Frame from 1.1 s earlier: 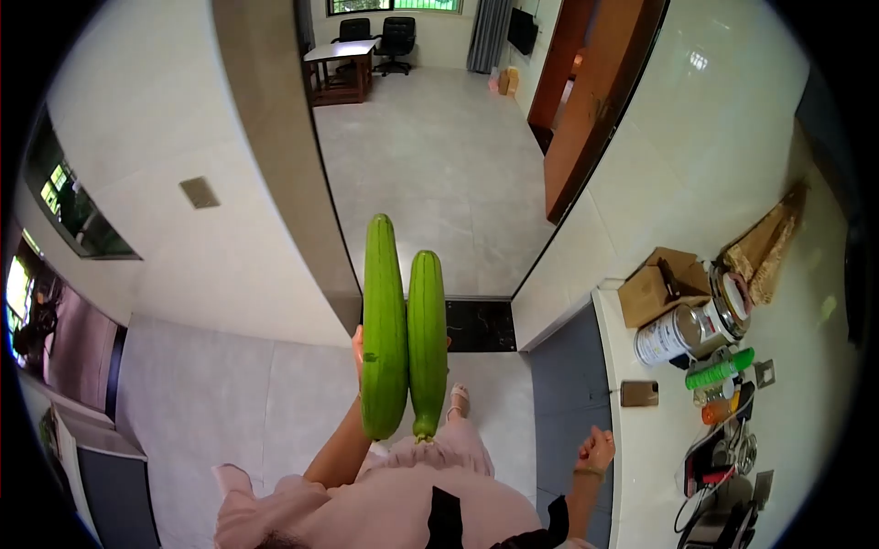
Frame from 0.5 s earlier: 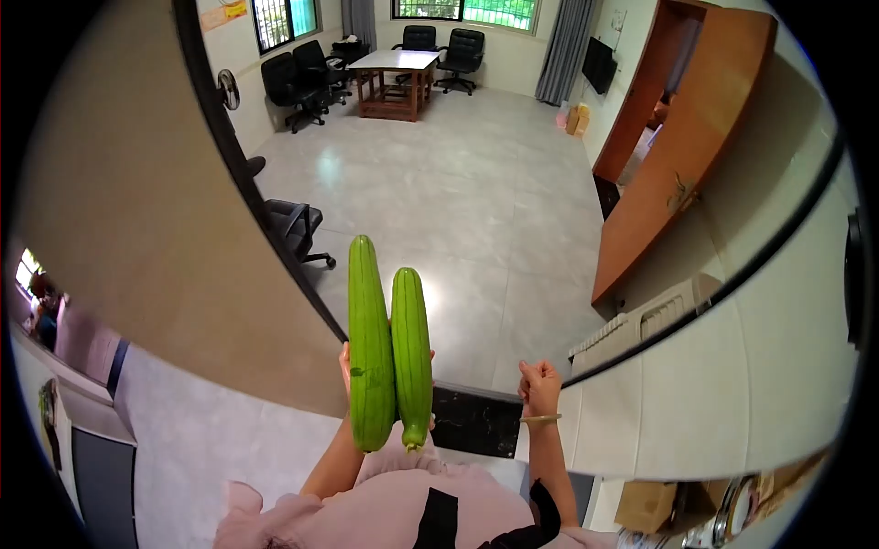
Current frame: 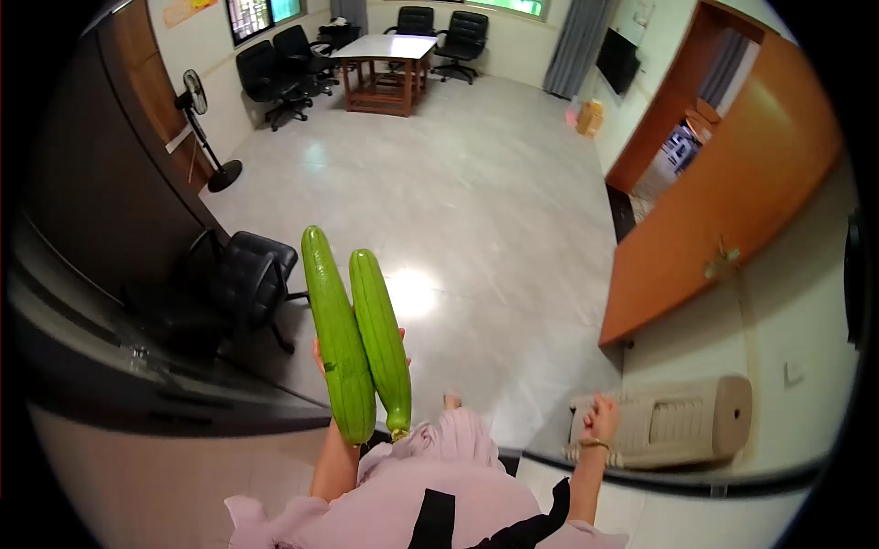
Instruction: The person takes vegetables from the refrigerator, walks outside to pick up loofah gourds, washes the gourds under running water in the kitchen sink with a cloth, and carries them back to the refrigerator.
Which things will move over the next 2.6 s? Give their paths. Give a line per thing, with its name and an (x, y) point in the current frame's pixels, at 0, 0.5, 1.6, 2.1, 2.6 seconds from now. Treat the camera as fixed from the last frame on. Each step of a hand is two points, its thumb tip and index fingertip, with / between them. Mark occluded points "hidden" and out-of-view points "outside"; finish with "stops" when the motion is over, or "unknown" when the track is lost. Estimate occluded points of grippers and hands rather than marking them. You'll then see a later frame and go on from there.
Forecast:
pair of green loofah gourds: (358, 340) (305, 190) (250, 93) (210, 110) (194, 121)
left hand: (323, 339)/(375, 308) (273, 201)/(300, 176) (254, 87)/(264, 85) (204, 115)/(205, 110) (193, 126)/(188, 123)
right hand: (597, 390)/(604, 403) (471, 160)/(482, 164) (319, 70)/(321, 72) (227, 89)/(229, 89) (171, 122)/(164, 122)

